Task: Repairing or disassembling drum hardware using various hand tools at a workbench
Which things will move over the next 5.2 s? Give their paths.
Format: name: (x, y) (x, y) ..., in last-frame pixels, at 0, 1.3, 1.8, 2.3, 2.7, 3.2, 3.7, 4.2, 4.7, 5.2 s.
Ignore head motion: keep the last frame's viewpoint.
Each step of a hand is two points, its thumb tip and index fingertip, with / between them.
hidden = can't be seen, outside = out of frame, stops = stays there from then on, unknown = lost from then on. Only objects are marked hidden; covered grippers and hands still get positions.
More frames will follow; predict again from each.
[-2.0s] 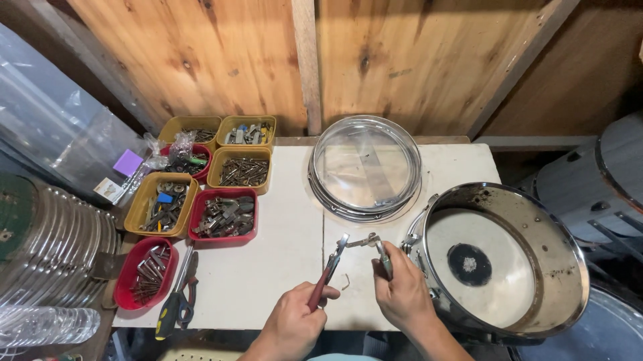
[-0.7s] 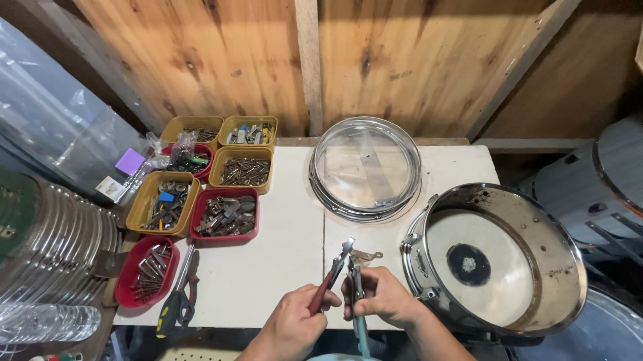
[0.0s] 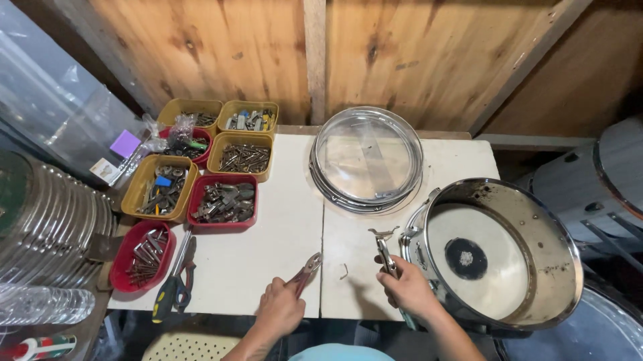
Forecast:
red-handled slip-joint pliers: (303, 275) (291, 266) stops
steel locking pliers: (390, 268) (367, 277) (346, 286) (362, 279) (375, 276) (358, 276) (368, 285) (361, 283) (350, 287) (354, 289)
small rusty metal bracket: (383, 234) (354, 254) (331, 269) (351, 251) (361, 251) (341, 253) (353, 263) (347, 262) (336, 272) (339, 270)
right hand: (377, 276)/(388, 260) (364, 285)/(355, 287) (354, 297)/(339, 281) (354, 284)/(350, 276) (365, 282)/(368, 288) (349, 285)/(349, 288) (360, 296)/(370, 299) (372, 294)/(353, 270) (362, 303)/(344, 273) (365, 302)/(344, 280)

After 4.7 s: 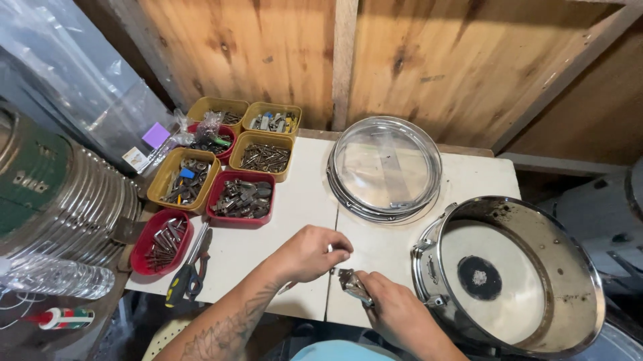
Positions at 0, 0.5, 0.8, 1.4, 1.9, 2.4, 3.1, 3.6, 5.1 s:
steel locking pliers: (359, 291) (362, 293) (361, 292) (358, 291) (363, 293) (368, 297) (363, 294) (363, 293) (377, 313)
small rusty metal bracket: (346, 275) (350, 273) (350, 270) (345, 270) (350, 271) (354, 273) (348, 271) (350, 276) (364, 288)
left hand: (347, 253)/(352, 254) (339, 278)/(344, 270) (341, 285)/(342, 280) (345, 255)/(344, 261) (337, 271)/(343, 261) (341, 279)/(344, 274) (357, 288)/(341, 291) (333, 270)/(346, 270) (357, 302)/(348, 295)
right hand: (369, 308)/(354, 276) (373, 307)/(353, 283) (366, 300)/(349, 279) (371, 308)/(355, 278) (367, 303)/(362, 301) (359, 303)/(356, 301) (372, 307)/(356, 283) (377, 313)/(361, 279) (366, 318)/(374, 327)

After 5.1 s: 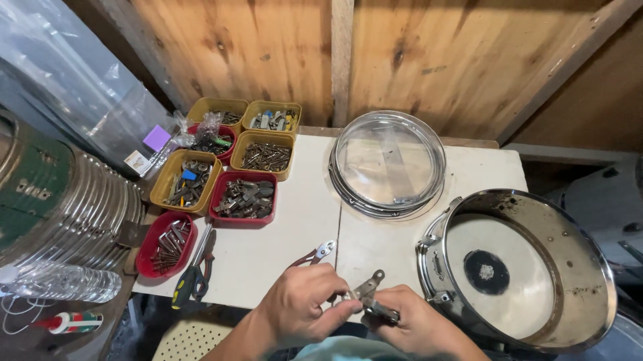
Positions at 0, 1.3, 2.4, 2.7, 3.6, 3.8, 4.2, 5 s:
steel locking pliers: (382, 312) (372, 313) (384, 316) (386, 311) (386, 311) (386, 311) (388, 312) (396, 324)
small rusty metal bracket: (368, 287) (362, 299) (369, 288) (371, 277) (371, 278) (372, 278) (373, 281) (390, 309)
left hand: (360, 303)/(350, 296) (378, 272)/(367, 253) (356, 295)/(370, 280) (360, 286)/(368, 268) (360, 290)/(365, 275) (360, 291)/(366, 275) (361, 295)/(363, 281) (394, 351)/(382, 306)
right hand: (371, 318)/(379, 327) (389, 329)/(375, 307) (379, 323)/(391, 326) (374, 330)/(382, 325) (378, 325)/(376, 322) (378, 325)/(380, 326) (381, 323)/(378, 321) (379, 349)/(359, 311)

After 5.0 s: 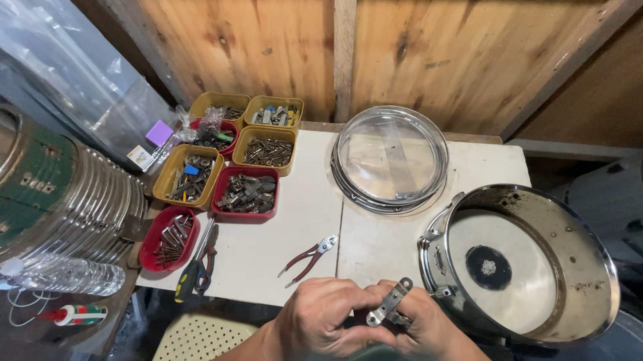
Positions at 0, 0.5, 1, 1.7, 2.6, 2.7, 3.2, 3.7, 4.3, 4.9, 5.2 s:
steel locking pliers: (396, 317) (395, 317) (396, 313) (392, 298) (382, 297) (382, 297) (384, 296) (387, 298) (398, 290) (384, 290) (378, 289)
small rusty metal bracket: (390, 302) (388, 305) (383, 303) (378, 283) (368, 276) (368, 276) (368, 278) (372, 274) (386, 260) (373, 262) (366, 261)
left hand: (393, 344)/(382, 299) (390, 336)/(378, 296) (387, 327)/(373, 295) (383, 299)/(370, 291) (375, 248)/(358, 264) (374, 248)/(358, 265) (365, 253)/(327, 279) (362, 255)/(320, 277) (383, 282)/(388, 274) (359, 279)/(363, 276) (352, 272)/(357, 272)
right hand: (379, 341)/(359, 304) (376, 329)/(373, 282) (382, 310)/(383, 270) (392, 301)/(382, 262) (404, 316)/(379, 265) (405, 316)/(379, 265) (401, 310)/(378, 266) (392, 305)/(372, 292) (389, 291)/(396, 297) (379, 296)/(366, 272) (370, 300)/(362, 287)

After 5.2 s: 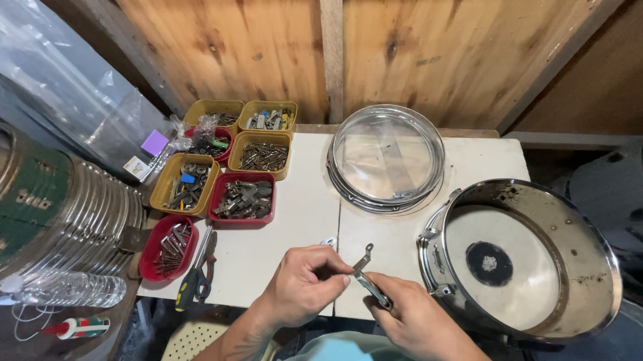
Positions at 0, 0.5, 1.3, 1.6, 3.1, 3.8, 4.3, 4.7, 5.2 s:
steel locking pliers: (375, 291) (365, 287) (366, 276) (362, 273) (355, 264) (347, 274) (347, 285) stops
small rusty metal bracket: (362, 263) (341, 251) (343, 246) (334, 240) (377, 227) (380, 258) (386, 278) (383, 282) (386, 283)
left hand: (347, 275)/(352, 275) (341, 264)/(339, 266) (338, 261)/(334, 260) (333, 248)/(329, 247) (354, 285)/(360, 260) (336, 300)/(337, 248) (323, 294)/(344, 252) (317, 290)/(341, 251) (326, 290)/(345, 251)
right hand: (367, 302)/(358, 289) (375, 307)/(376, 297) (380, 291)/(375, 285) (364, 290)/(365, 286) (358, 283)/(351, 278) (350, 288)/(339, 277) (398, 265)/(390, 244) (388, 286)/(389, 263) (387, 282)/(388, 270)

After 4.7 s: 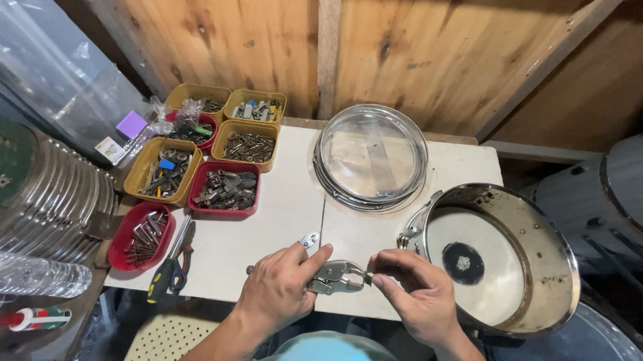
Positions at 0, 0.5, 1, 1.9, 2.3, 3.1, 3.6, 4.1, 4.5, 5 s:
steel locking pliers: (332, 278) (334, 278) (322, 262) (328, 273) (332, 276) (333, 280) (328, 287) (331, 261) (346, 279) (362, 275)
small rusty metal bracket: (369, 277) (372, 278) (362, 260) (369, 265) (373, 269) (374, 271) (376, 285) (365, 249) (369, 268) (395, 264)
left hand: (301, 283)/(328, 245) (311, 284)/(332, 245) (292, 271)/(320, 231) (305, 275)/(327, 239) (306, 273)/(332, 241) (314, 256)/(337, 249) (321, 256)/(340, 261) (319, 281)/(332, 257) (337, 288)/(337, 292) (181, 275)/(163, 257)
right hand: (374, 280)/(376, 258) (375, 276)/(376, 265) (364, 289)/(374, 270) (378, 260)/(380, 243) (384, 260)/(379, 245) (383, 261)/(382, 247) (386, 268)/(380, 256) (367, 264)/(367, 256) (366, 276)/(376, 275) (386, 261)/(389, 256)

